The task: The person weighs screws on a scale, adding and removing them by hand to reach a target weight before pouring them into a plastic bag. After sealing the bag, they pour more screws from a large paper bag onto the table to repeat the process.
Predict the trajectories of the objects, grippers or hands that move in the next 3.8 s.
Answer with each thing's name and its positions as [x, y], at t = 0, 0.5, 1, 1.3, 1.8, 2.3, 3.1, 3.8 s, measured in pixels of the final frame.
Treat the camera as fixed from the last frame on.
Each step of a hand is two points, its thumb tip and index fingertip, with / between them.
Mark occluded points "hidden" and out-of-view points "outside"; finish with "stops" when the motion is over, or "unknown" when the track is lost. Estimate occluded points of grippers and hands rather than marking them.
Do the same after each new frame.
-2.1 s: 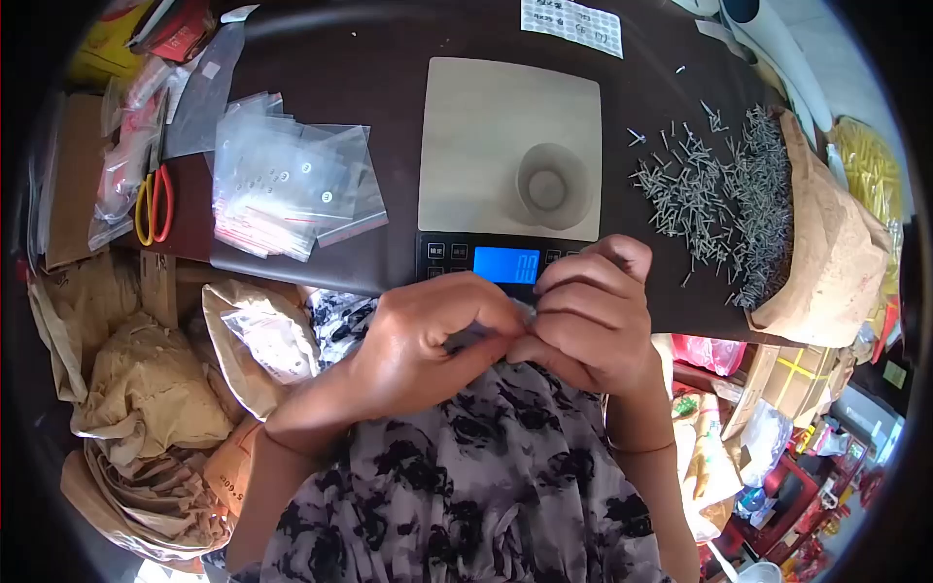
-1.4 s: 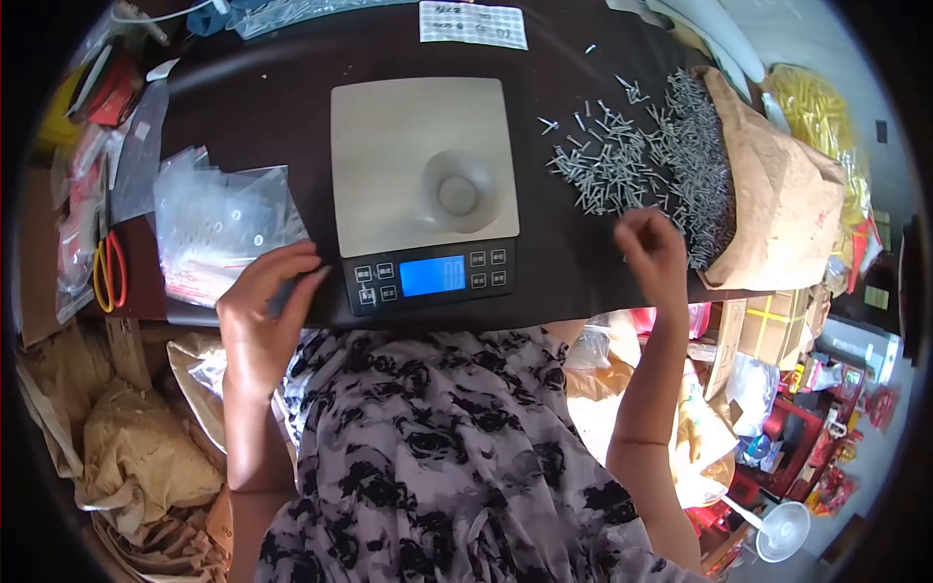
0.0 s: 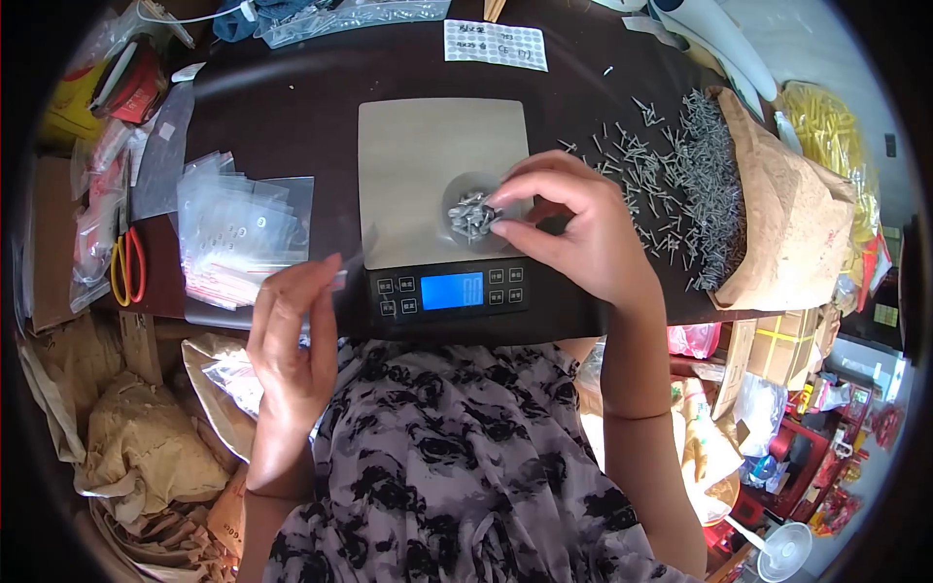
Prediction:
translucent plastic cup: [475, 208] [475, 208] [475, 208] [475, 208] [491, 327] [489, 215] stops
small clear zip bag: [351, 262] [467, 399] [479, 384] [465, 353] [458, 336] [454, 305] [470, 366] hidden
bunch of silver screws: [472, 214] [467, 219] [467, 219] [467, 219] [462, 263] [457, 307] [474, 365] hidden
left hand: [317, 289]/[329, 261] [484, 436]/[450, 424] [473, 434]/[446, 423] [461, 395]/[456, 387] [450, 354]/[472, 336] [428, 332]/[431, 328] [444, 385]/[428, 379] [306, 263]/[305, 235]
right hand: [506, 227]/[503, 200] [481, 412]/[491, 398] [528, 346]/[535, 319] [466, 267]/[502, 178] [498, 342]/[458, 313] [493, 286]/[507, 222] [488, 393]/[534, 375] [580, 251]/[585, 244]

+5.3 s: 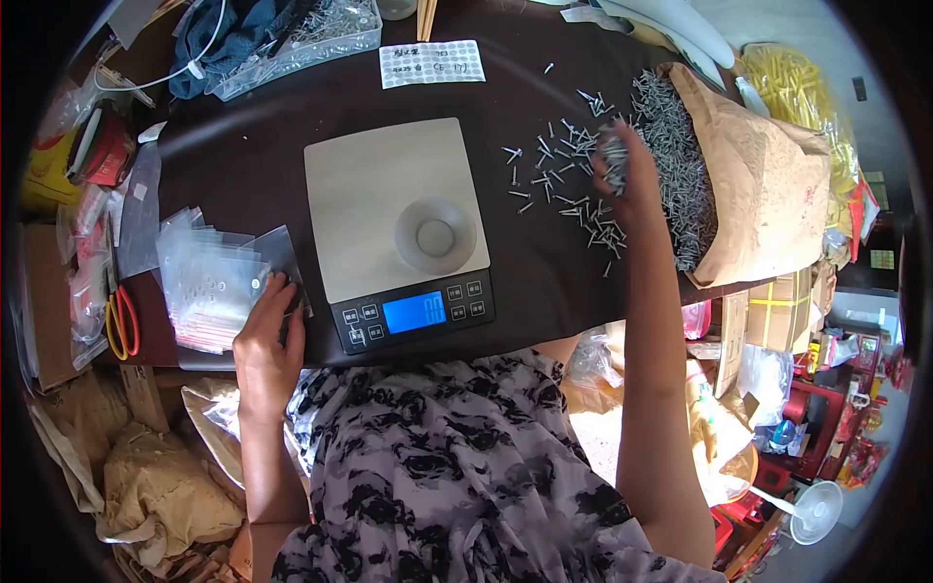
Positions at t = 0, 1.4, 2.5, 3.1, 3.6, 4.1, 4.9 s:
small clear zip bag: [278, 262] [260, 280] [268, 308] [276, 352] [288, 352] [350, 371] [311, 341]
bunch of silver screws: [614, 160] [408, 247] [408, 247] [408, 247] [408, 247] [408, 247] [432, 243]
bunch of silver screws: hidden hidden hidden [503, 200] [493, 211] [467, 287] hidden
left hand: [289, 312]/[285, 286] [282, 339]/[287, 306] [270, 322]/[274, 304] [335, 342]/[298, 350] [340, 341]/[312, 336] [415, 392]/[407, 344] [352, 373]/[336, 374]
right hand: [617, 125]/[603, 136] [570, 142]/[578, 156] [431, 234]/[437, 222] [509, 181]/[488, 189] [496, 200]/[480, 206] [441, 262]/[426, 289] [466, 236]/[455, 215]

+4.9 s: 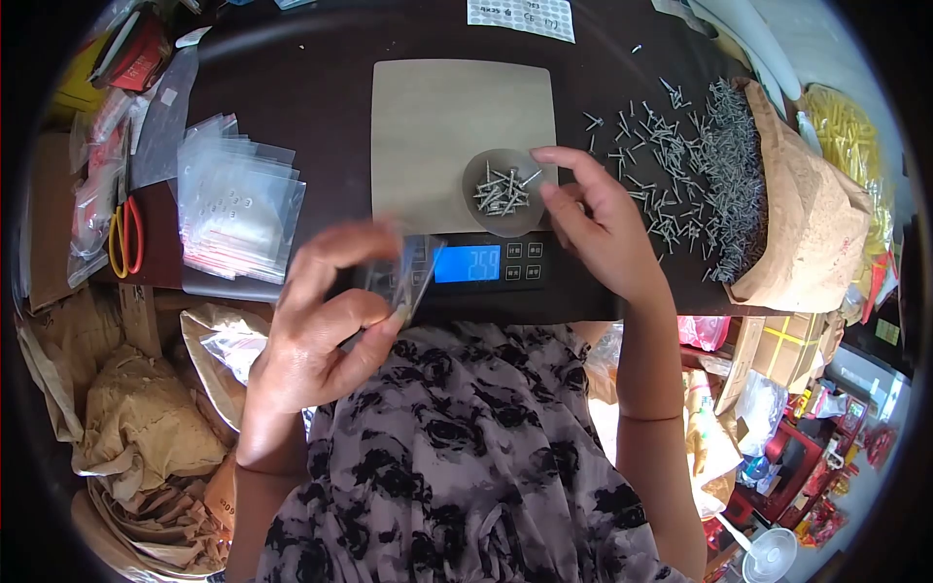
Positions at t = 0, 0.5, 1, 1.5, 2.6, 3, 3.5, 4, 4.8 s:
translucent plastic cup: [506, 192] [492, 194] [528, 154] [507, 150] stops
small clear zip bag: [408, 280] [455, 247] [469, 227] [428, 241] [403, 265] [461, 295] [494, 348] [593, 371] hidden
bunch of silver screws: [503, 192] [505, 187] [467, 220] [427, 257] [443, 293] [449, 306] hidden hidden hidden
bunch of silver screws: hidden hidden hidden [598, 137] [499, 153] stops
left hand: [397, 322]/[379, 321] [464, 277]/[476, 265] [463, 271]/[475, 253] [423, 284]/[423, 273] [374, 298]/[359, 287] [426, 328]/[426, 315] [477, 383]/[480, 368] [336, 281]/[331, 265] [317, 252]/[321, 233]
right hand: [547, 193]/[536, 168] [546, 195]/[518, 148] [581, 151]/[569, 100] [602, 72]/[563, 85] [609, 156]/[600, 132] [517, 286]/[512, 249] [494, 387]/[519, 370] [618, 370]/[627, 372] [573, 352]/[573, 346]

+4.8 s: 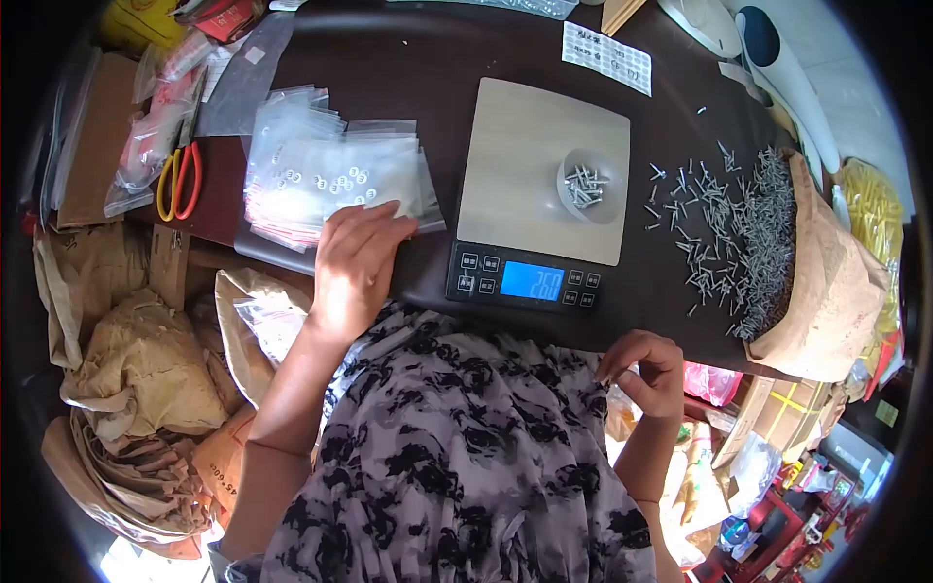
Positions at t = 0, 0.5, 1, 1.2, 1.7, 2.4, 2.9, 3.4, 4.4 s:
translucent plastic cup: [590, 185] [590, 185] [590, 185] [590, 185] [590, 185] [593, 268] [596, 273] [584, 195] [584, 195]
small clear zip bag: [411, 197] [440, 225] [554, 412] [560, 423] [560, 345] [551, 280] [556, 279] [575, 312] [643, 398]
bunch of silver screws: [585, 187] [585, 187] [585, 187] [585, 187] [585, 187] [598, 267] [583, 292] [568, 317] hidden
left hand: [394, 241]/[404, 224] [393, 257]/[409, 251] [536, 437]/[525, 414] [532, 450]/[528, 432] [531, 399]/[521, 387] [539, 297]/[560, 289] [542, 303]/[567, 291] [531, 325]/[546, 327] [517, 358]/[508, 346]
right hand: [614, 377]/[614, 372] [576, 356]/[582, 338] [554, 406]/[556, 395] [568, 429]/[582, 426] [597, 256]/[642, 185] [610, 292]/[592, 231] [624, 290]/[605, 240] [604, 313]/[614, 288] [670, 390]/[662, 403]

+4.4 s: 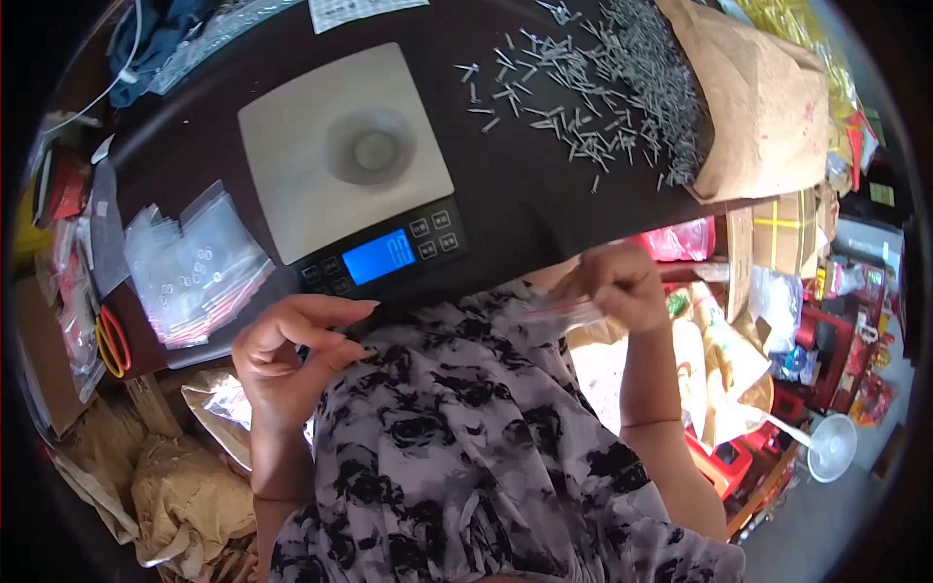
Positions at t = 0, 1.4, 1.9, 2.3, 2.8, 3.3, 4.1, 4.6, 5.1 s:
bunch of silver screws: hidden [557, 103] [578, 84] [600, 61] [470, 40] [339, 164] stops
left hand: [364, 351]/[336, 350] [345, 333]/[326, 334] [347, 332]/[328, 334] [348, 330]/[329, 332] [345, 328]/[328, 331] [326, 320]/[311, 320] [242, 282]/[241, 268] [236, 278]/[223, 266] [234, 279]/[230, 269]
right hand: [586, 294]/[593, 307] [543, 107]/[567, 86] [562, 73]/[575, 72] [601, 30]/[595, 33] outside/[449, 13] [388, 8]/[375, 59] [498, 45]/[487, 81] [457, 62]/[429, 70] [400, 51]/[354, 100]

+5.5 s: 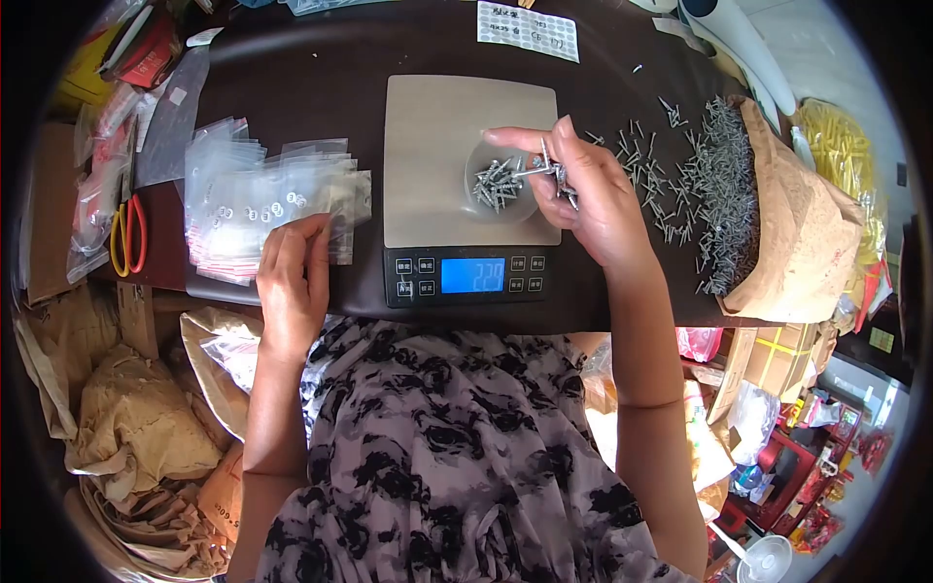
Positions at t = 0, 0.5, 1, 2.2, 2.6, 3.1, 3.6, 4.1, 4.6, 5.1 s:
translucent plastic cup: [504, 179] [504, 179] [504, 179] [504, 179] [525, 213] [545, 249] [512, 210] stops
small clear zip bag: [345, 201] [345, 200] [318, 256] [499, 329] [472, 290] [476, 281] [494, 324] [505, 348] hidden hidden
bunch of silver screws: [497, 184] [497, 184] [497, 184] [497, 184] [524, 212] [513, 263] [499, 319] [505, 346] hidden hidden
left hand: [318, 235]/[318, 224] [315, 234]/[318, 218] [314, 251]/[298, 254] [478, 378]/[445, 374] [464, 329]/[473, 318] [465, 327]/[483, 313] [488, 357]/[494, 332] [480, 362]/[469, 356] [406, 297]/[395, 288] [386, 276]/[378, 260]
right hand: [548, 128]/[493, 137] [534, 166]/[498, 150] [693, 139]/[696, 127] [520, 259]/[532, 217] [524, 269]/[534, 174] [560, 279]/[543, 208] [526, 326]/[547, 323] [510, 366]/[560, 356] [625, 293]/[631, 308] [609, 147]/[619, 124]

